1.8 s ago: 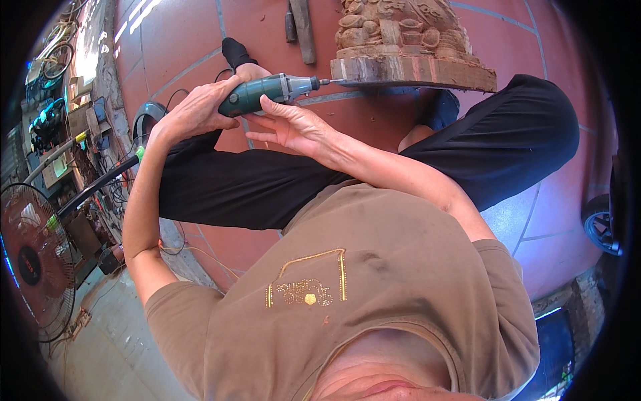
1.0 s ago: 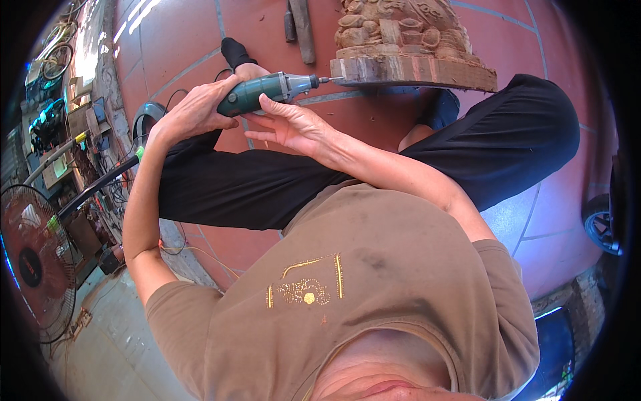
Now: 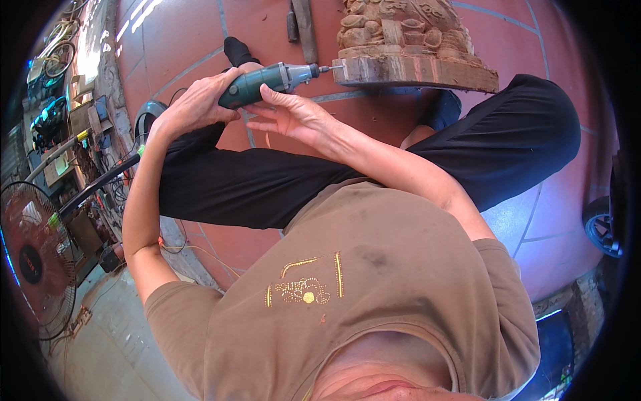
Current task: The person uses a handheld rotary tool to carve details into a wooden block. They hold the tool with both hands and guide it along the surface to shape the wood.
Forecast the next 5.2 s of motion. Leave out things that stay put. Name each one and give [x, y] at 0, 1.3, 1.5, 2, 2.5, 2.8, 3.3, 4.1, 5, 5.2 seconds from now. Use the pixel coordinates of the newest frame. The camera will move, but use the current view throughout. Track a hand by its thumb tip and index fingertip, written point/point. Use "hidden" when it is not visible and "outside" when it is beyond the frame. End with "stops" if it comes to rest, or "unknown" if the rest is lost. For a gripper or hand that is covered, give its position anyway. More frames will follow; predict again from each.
green rotary tool: [266, 82] [268, 86] [268, 88] [268, 92] [277, 91] [287, 97] [287, 93] [286, 91] [288, 84] [287, 83]
left hand: [235, 112]/[242, 78] [237, 114]/[243, 79] [235, 117]/[243, 80] [233, 122]/[243, 82] [242, 124]/[249, 83] [250, 132]/[250, 96] [245, 130]/[253, 88] [245, 126]/[253, 86] [253, 122]/[260, 77] [250, 121]/[259, 76]
right hand: [262, 89]/[253, 84] [264, 91]/[254, 87] [265, 94]/[254, 92] [264, 97]/[253, 96] [275, 99]/[261, 96] [283, 105]/[263, 106] [285, 99]/[262, 100] [286, 96]/[264, 97] [285, 89]/[264, 88] [286, 87]/[262, 88]

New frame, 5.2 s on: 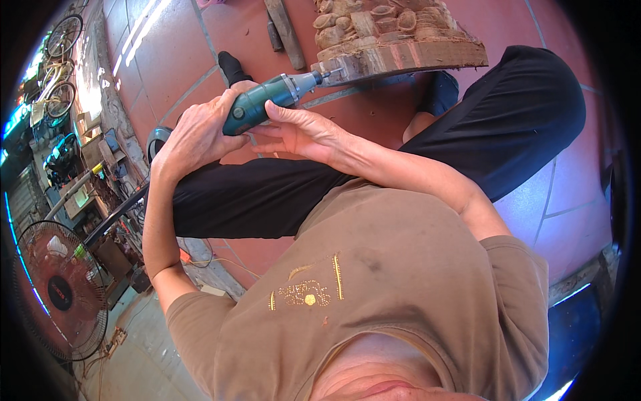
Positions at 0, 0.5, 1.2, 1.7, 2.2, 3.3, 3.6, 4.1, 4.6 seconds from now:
left hand: [242, 140]/[242, 95] [241, 132]/[241, 90] [241, 137]/[242, 94] [240, 133]/[240, 92] [240, 136]/[240, 95] [238, 134]/[238, 96] [239, 132]/[240, 91] [239, 133]/[239, 92] [239, 124]/[237, 88]
right hand: [267, 103]/[250, 106] [267, 95]/[250, 99] [268, 99]/[250, 104] [265, 97]/[247, 103] [268, 100]/[249, 103] [267, 98]/[248, 104] [270, 95]/[251, 101] [270, 96]/[251, 102] [270, 87]/[249, 91]

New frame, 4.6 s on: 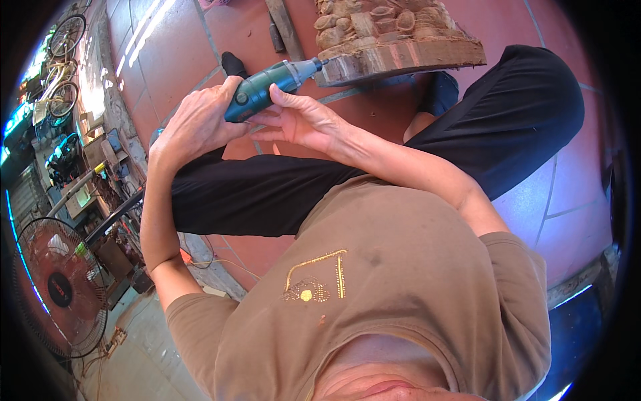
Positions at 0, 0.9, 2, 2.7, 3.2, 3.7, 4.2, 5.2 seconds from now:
green rotary tool: [272, 84] [271, 101] [271, 84] [272, 91] [273, 92] [274, 97] [269, 85] [274, 99]
left hand: [240, 123]/[239, 87] [242, 142]/[242, 102] [239, 123]/[237, 89] [241, 132]/[240, 93] [242, 132]/[242, 93] [244, 139]/[245, 97] [239, 124]/[238, 91] [244, 139]/[242, 99]
right hand: [271, 86]/[250, 90] [274, 102]/[251, 103] [270, 86]/[250, 93] [271, 94]/[252, 100] [272, 94]/[252, 101] [274, 101]/[254, 97] [270, 87]/[248, 93] [275, 101]/[254, 99]

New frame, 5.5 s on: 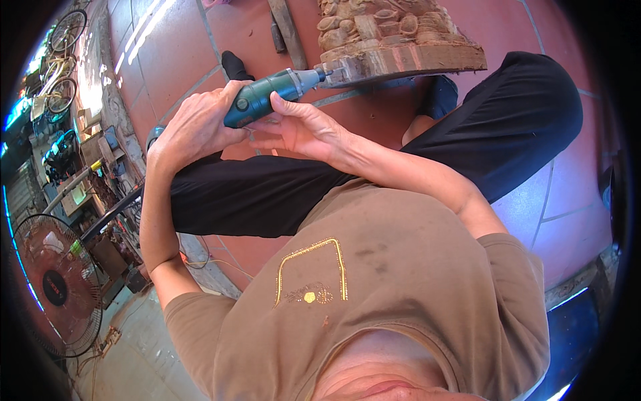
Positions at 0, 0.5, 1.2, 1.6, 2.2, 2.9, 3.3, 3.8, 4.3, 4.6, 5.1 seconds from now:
green rotary tool: [273, 91] [272, 86] [276, 96] [272, 86] [276, 95] [272, 86] [274, 90] [275, 97] [265, 74] [283, 70] [311, 80]
left hand: [241, 132]/[242, 92] [239, 124]/[241, 87] [243, 135]/[244, 95] [239, 124]/[240, 88] [244, 135]/[244, 95] [240, 125]/[241, 90] [243, 128]/[243, 91] [244, 136]/[249, 95] [231, 117]/[231, 67] [241, 107]/[245, 65] [273, 114]/[281, 72]
right hand: [273, 94]/[253, 99] [273, 88]/[253, 93] [275, 99]/[255, 97] [271, 87]/[251, 92] [276, 97]/[254, 99] [270, 87]/[251, 92] [273, 91]/[254, 98] [275, 100]/[254, 101] [260, 87]/[244, 79] [278, 79]/[259, 70] [309, 86]/[288, 79]

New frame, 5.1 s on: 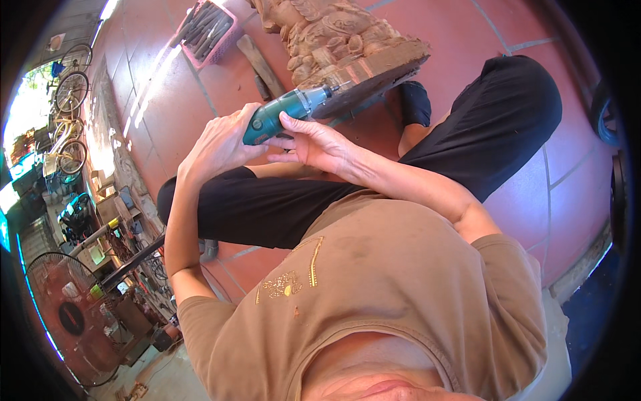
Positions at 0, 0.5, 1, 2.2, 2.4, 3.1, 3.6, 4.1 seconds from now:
left hand: [261, 146]/[261, 110] [269, 154]/[267, 113] [276, 147]/[269, 111] [266, 145]/[265, 105] [265, 143]/[264, 104] [266, 142]/[264, 103] [268, 148]/[267, 108] [269, 149]/[268, 108]

